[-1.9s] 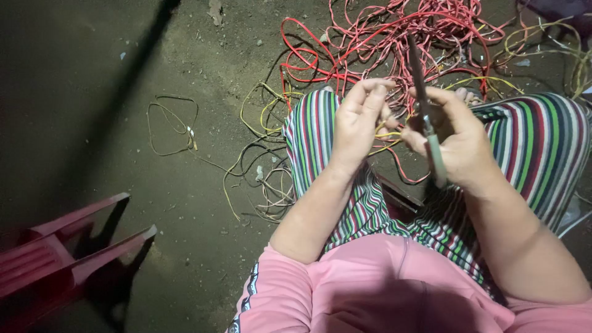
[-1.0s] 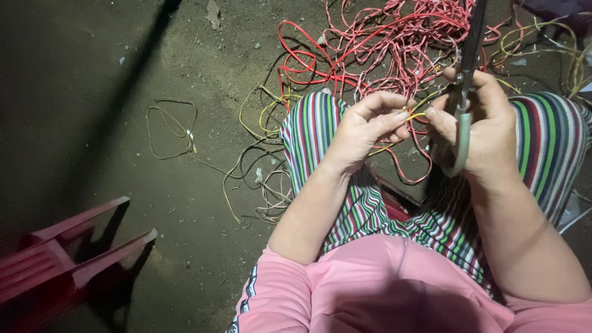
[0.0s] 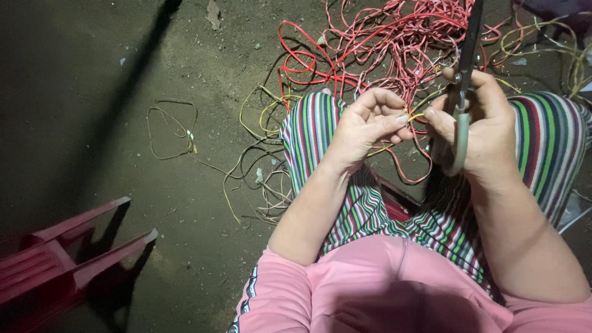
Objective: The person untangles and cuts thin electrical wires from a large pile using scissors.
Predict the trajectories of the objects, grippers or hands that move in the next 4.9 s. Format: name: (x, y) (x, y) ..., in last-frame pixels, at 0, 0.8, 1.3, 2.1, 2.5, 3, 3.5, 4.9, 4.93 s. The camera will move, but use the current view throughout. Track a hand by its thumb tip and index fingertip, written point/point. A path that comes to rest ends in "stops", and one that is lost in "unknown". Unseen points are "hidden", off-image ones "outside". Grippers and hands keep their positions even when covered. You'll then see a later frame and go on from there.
large scissors with gray-green handles: (461, 88) (469, 91) (457, 97) (480, 80) (459, 98) (498, 83) (467, 93) (467, 101) (463, 99)
thin yellow wire: (413, 117) (414, 118) (420, 121) (383, 102) (386, 98) (392, 100) (413, 105) (420, 110) (421, 110)
left hand: (401, 121)/(401, 105) (403, 122)/(406, 107) (412, 127)/(414, 117) (390, 115)/(375, 93) (377, 110)/(370, 101) (390, 107)/(393, 101) (401, 110)/(409, 112) (402, 120)/(412, 109) (401, 122)/(413, 108)
right hand: (430, 116)/(449, 74) (442, 107)/(475, 62) (427, 117)/(451, 72) (465, 135)/(476, 51) (427, 128)/(449, 71) (448, 112)/(475, 68) (431, 117)/(449, 78) (448, 113)/(454, 75) (446, 113)/(451, 74)

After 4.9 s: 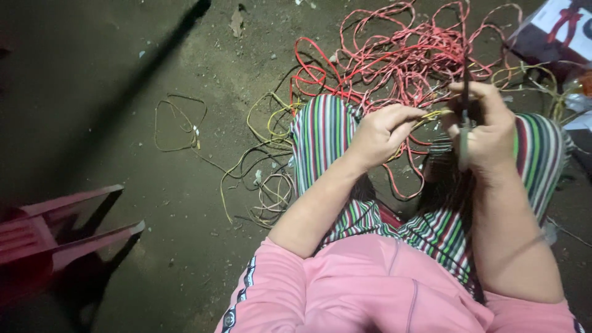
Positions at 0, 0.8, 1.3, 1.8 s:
large scissors with gray-green handles: (464, 109) (477, 97) (495, 92) (490, 94)
thin yellow wire: (428, 117) (435, 106) (445, 103) (440, 100)
left hand: (410, 126)/(422, 114) (418, 165)/(435, 138) unknown
right hand: (449, 121)/(456, 88) (461, 119)/(464, 78) (467, 99)/(480, 74) (465, 95)/(479, 68)

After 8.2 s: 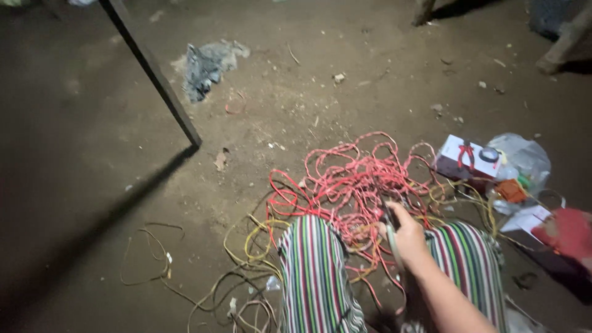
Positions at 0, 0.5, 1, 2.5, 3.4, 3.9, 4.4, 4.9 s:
large scissors with gray-green handles: (390, 222) (378, 212) (359, 211) (392, 205) (391, 206) (381, 209) (395, 202) (379, 230)
thin yellow wire: (375, 237) (364, 220) (354, 237) (361, 219) (359, 221) (355, 220) (357, 218) (337, 213)
right hand: (378, 230)/(386, 206) (370, 213)/(378, 197) (357, 207)/(349, 198) (373, 219)/(373, 195) (371, 221)/(375, 192) (359, 221)/(365, 199) (376, 215)/(381, 192) (365, 246)/(373, 215)

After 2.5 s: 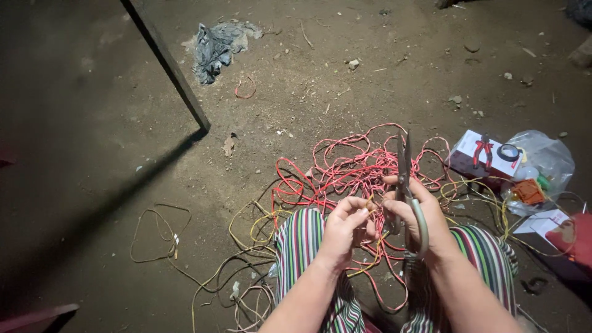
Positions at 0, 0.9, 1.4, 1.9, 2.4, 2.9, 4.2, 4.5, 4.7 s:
large scissors with gray-green handles: (406, 192) (406, 193) (395, 196) (410, 189) (391, 218) (376, 228) (382, 228) (381, 228) (390, 215)
thin yellow wire: (372, 205) (370, 207) (366, 206) (368, 203) (347, 197) (340, 197) (347, 212) (348, 210) (343, 199)
left hand: (365, 211)/(366, 206) (364, 208)/(364, 204) (362, 206)/(360, 202) (366, 207)/(365, 203) (344, 206)/(345, 197) (337, 203)/(338, 194) (358, 216)/(352, 213) (353, 216)/(359, 211) (345, 208)/(351, 203)
right hand: (385, 206)/(386, 181) (382, 208)/(389, 178) (370, 207)/(378, 184) (388, 202)/(396, 178) (374, 233)/(385, 201) (367, 249)/(384, 216) (371, 241)/(383, 205) (365, 246)/(382, 203) (366, 250)/(393, 194)

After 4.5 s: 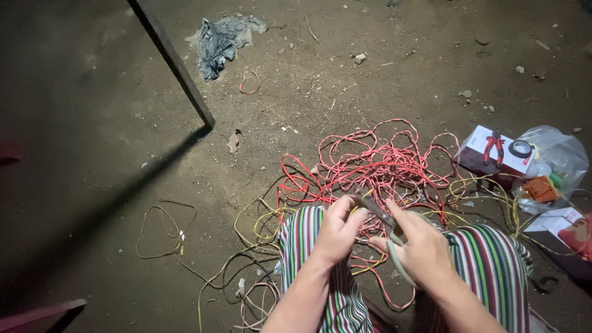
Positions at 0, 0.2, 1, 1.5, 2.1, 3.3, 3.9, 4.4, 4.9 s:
large scissors with gray-green handles: (390, 226) (399, 213) (381, 219) stops
thin yellow wire: (356, 207) (351, 195) (343, 193) (340, 201) (342, 207) (334, 186) (342, 190) (341, 204) (343, 205)
left hand: (361, 213)/(367, 208) (352, 204)/(359, 199) (344, 202)/(350, 197) (354, 204)/(353, 195) (356, 203)/(355, 205) (334, 191)/(334, 186) (342, 201)/(344, 193) (354, 205)/(354, 198) (355, 205)/(351, 208)
right hand: (373, 244)/(391, 200) (374, 248)/(403, 191) (372, 262)/(383, 201) (368, 258)/(380, 201) (365, 249)/(384, 199) (368, 259)/(381, 207) (366, 251)/(379, 203) stops

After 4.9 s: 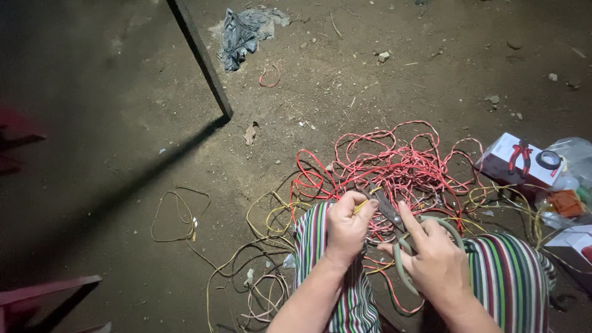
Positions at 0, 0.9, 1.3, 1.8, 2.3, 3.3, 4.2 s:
thin yellow wire: (362, 204) (363, 191) (360, 194) (364, 194) (361, 190) (364, 201) (369, 205)
left hand: (374, 205)/(370, 208) (366, 202)/(366, 191) (365, 204)/(366, 193) (367, 202)/(371, 188) (361, 198)/(367, 187) (366, 209)/(373, 206) (379, 213)/(379, 212)
right hand: (384, 249)/(403, 203) (387, 249)/(404, 203) (386, 249)/(402, 204) (393, 243)/(411, 198) (390, 245)/(407, 202) (387, 247)/(403, 204) (388, 255)/(391, 212)

